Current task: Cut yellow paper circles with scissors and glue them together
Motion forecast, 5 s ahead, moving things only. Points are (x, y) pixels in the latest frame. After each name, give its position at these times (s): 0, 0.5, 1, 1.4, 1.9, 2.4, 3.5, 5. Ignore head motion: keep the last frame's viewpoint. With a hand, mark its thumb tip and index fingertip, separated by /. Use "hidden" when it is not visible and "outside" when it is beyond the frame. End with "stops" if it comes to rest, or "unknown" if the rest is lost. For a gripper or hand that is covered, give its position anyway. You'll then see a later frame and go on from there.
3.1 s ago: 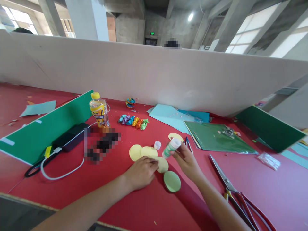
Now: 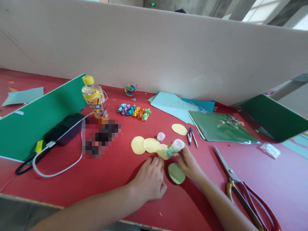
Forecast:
green and white glue stick: (175, 148) (170, 145) (169, 139) (168, 144) (168, 147) (176, 146) (169, 144) (173, 146)
yellow paper circle: (152, 145) (152, 145) (152, 145) (152, 145) (152, 145) (152, 145) (150, 143) (144, 148)
left hand: (164, 178)/(162, 165) (165, 179)/(162, 165) (164, 178)/(163, 166) (164, 178)/(163, 165) (163, 180)/(164, 161) (163, 180)/(165, 165) (150, 152)/(154, 148) (145, 151)/(147, 139)
right hand: (174, 151)/(171, 146) (170, 148)/(168, 142) (169, 144)/(167, 138) (168, 146)/(166, 141) (170, 149)/(168, 142) (174, 148)/(172, 142) (169, 148)/(166, 140) (170, 147)/(168, 140)

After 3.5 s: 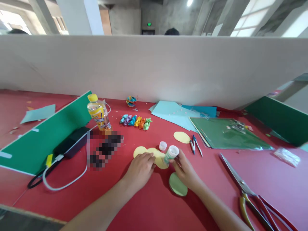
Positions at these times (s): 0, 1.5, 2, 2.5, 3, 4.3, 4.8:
green and white glue stick: (171, 155) (176, 157) (177, 157) (178, 156) (179, 157) (207, 165) (207, 165)
yellow paper circle: (162, 161) (162, 161) (162, 161) (162, 161) (162, 161) (167, 155) (170, 155)
yellow paper circle: (153, 153) (147, 160) (147, 162) (160, 160) (161, 160) (161, 159) (165, 161)
left hand: (154, 163)/(157, 159) (148, 162)/(150, 150) (148, 153)/(149, 151) (161, 168)/(164, 169) (160, 170)/(168, 169) (161, 157)/(162, 152) (166, 162)/(169, 154)
right hand: (171, 158)/(168, 150) (173, 157)/(170, 150) (174, 157)/(172, 149) (174, 157)/(172, 150) (175, 156)/(173, 148) (174, 156)/(172, 158) (179, 153)/(176, 152)

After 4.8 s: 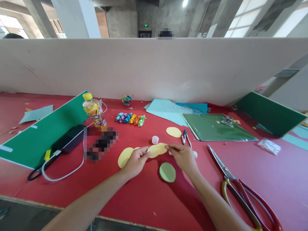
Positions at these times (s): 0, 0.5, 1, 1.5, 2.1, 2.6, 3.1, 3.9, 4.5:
green and white glue stick: (193, 155) (193, 155) (193, 155) (193, 155) (193, 155) (193, 155) (193, 155) (193, 155) (178, 152)
yellow paper circle: (161, 148) (156, 154) (155, 153) (154, 153) (154, 153) (154, 153) (154, 153) (161, 152) (161, 153)
left hand: (154, 153)/(158, 146) (149, 149)/(152, 146) (149, 150)/(154, 149) (149, 151)/(154, 149) (151, 152)/(155, 149) (151, 152)/(156, 148) (151, 151)/(155, 148) (153, 156)/(152, 143) (163, 178)/(157, 153)
right hand: (168, 145)/(166, 145) (161, 151)/(158, 145) (160, 151)/(159, 144) (160, 152)/(159, 145) (159, 151)/(158, 145) (159, 152)/(158, 145) (159, 150)/(160, 143) (163, 149)/(163, 149) (175, 147)/(174, 141)

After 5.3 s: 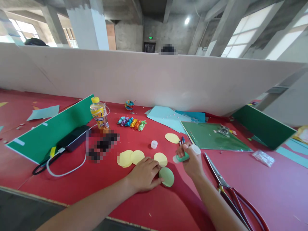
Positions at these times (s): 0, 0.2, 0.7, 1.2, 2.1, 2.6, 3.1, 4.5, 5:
green and white glue stick: (186, 154) (169, 152) (161, 150) (168, 148) (167, 147) (168, 152) hidden (163, 151) (169, 146)
left hand: (164, 179)/(162, 168) (164, 179)/(159, 164) (167, 185)/(160, 171) (167, 186)/(158, 173) (166, 185)/(159, 170) (168, 185)/(158, 168) (171, 192)/(163, 169) (173, 199)/(163, 172) (170, 189)/(164, 170)
right hand: (183, 145)/(185, 149) (163, 147)/(167, 155) (155, 145)/(159, 152) (164, 143)/(168, 148) (162, 143)/(166, 149) (163, 148)/(166, 154) unknown

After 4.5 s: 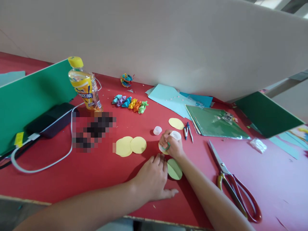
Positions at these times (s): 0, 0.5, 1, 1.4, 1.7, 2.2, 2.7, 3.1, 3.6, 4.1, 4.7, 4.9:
green and white glue stick: (171, 141) (178, 136) (179, 143) (170, 139) (172, 136) (179, 139) (185, 141) (177, 144) (175, 144) (175, 144) (176, 141) (171, 143)
yellow paper circle: (138, 145) (138, 145) (138, 145) (138, 145) (138, 145) (137, 144) (142, 146) (148, 145) (159, 152) stops
yellow paper circle: (128, 144) (128, 144) (128, 144) (128, 144) (128, 144) (133, 141) (140, 137) (145, 133) (147, 138) stops
left hand: (177, 191)/(165, 161) (175, 181)/(166, 159) (174, 178)/(166, 162) (172, 177)/(165, 162) (170, 172)/(165, 164) (140, 145)/(136, 134) (145, 141)/(141, 133) (147, 132)/(144, 135) (159, 148)/(153, 150) (158, 145)/(152, 151) (158, 144)/(153, 147) (159, 144)/(153, 146)
right hand: (164, 136)/(167, 142) (171, 131)/(174, 137) (170, 140)/(173, 146) (161, 135)/(165, 141) (165, 131)/(168, 137) (172, 135)/(177, 142) (176, 135)/(180, 140) (168, 139)/(172, 146) (165, 140)/(170, 146) (165, 141)/(169, 147) (172, 143)/(177, 144) (168, 148)/(172, 148)

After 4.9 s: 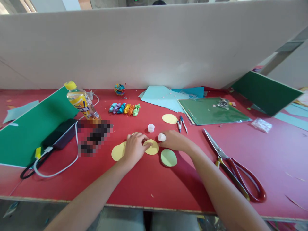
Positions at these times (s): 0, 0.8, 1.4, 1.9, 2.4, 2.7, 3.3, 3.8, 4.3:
green and white glue stick: (164, 138) (163, 136) (163, 137) (168, 134) (182, 128) (179, 129) (156, 136) (163, 135) (167, 146)
yellow paper circle: (151, 147) (154, 147) (155, 147) (159, 145) (154, 151) stops
left hand: (152, 141)/(148, 143) (153, 141)/(149, 140) (153, 143)/(151, 139) (160, 155)/(160, 148) (171, 146)/(170, 135) (164, 137)/(166, 128) (163, 135)/(152, 133) (163, 127)/(154, 131) (170, 120)/(159, 129)
right hand: (161, 142)/(165, 142) (161, 144)/(163, 143) (161, 143)/(163, 142) (162, 140)/(166, 139) (187, 112)/(186, 117) (179, 115)/(178, 119) (153, 141)/(154, 141) (155, 141)/(158, 141) (157, 135)/(160, 138)

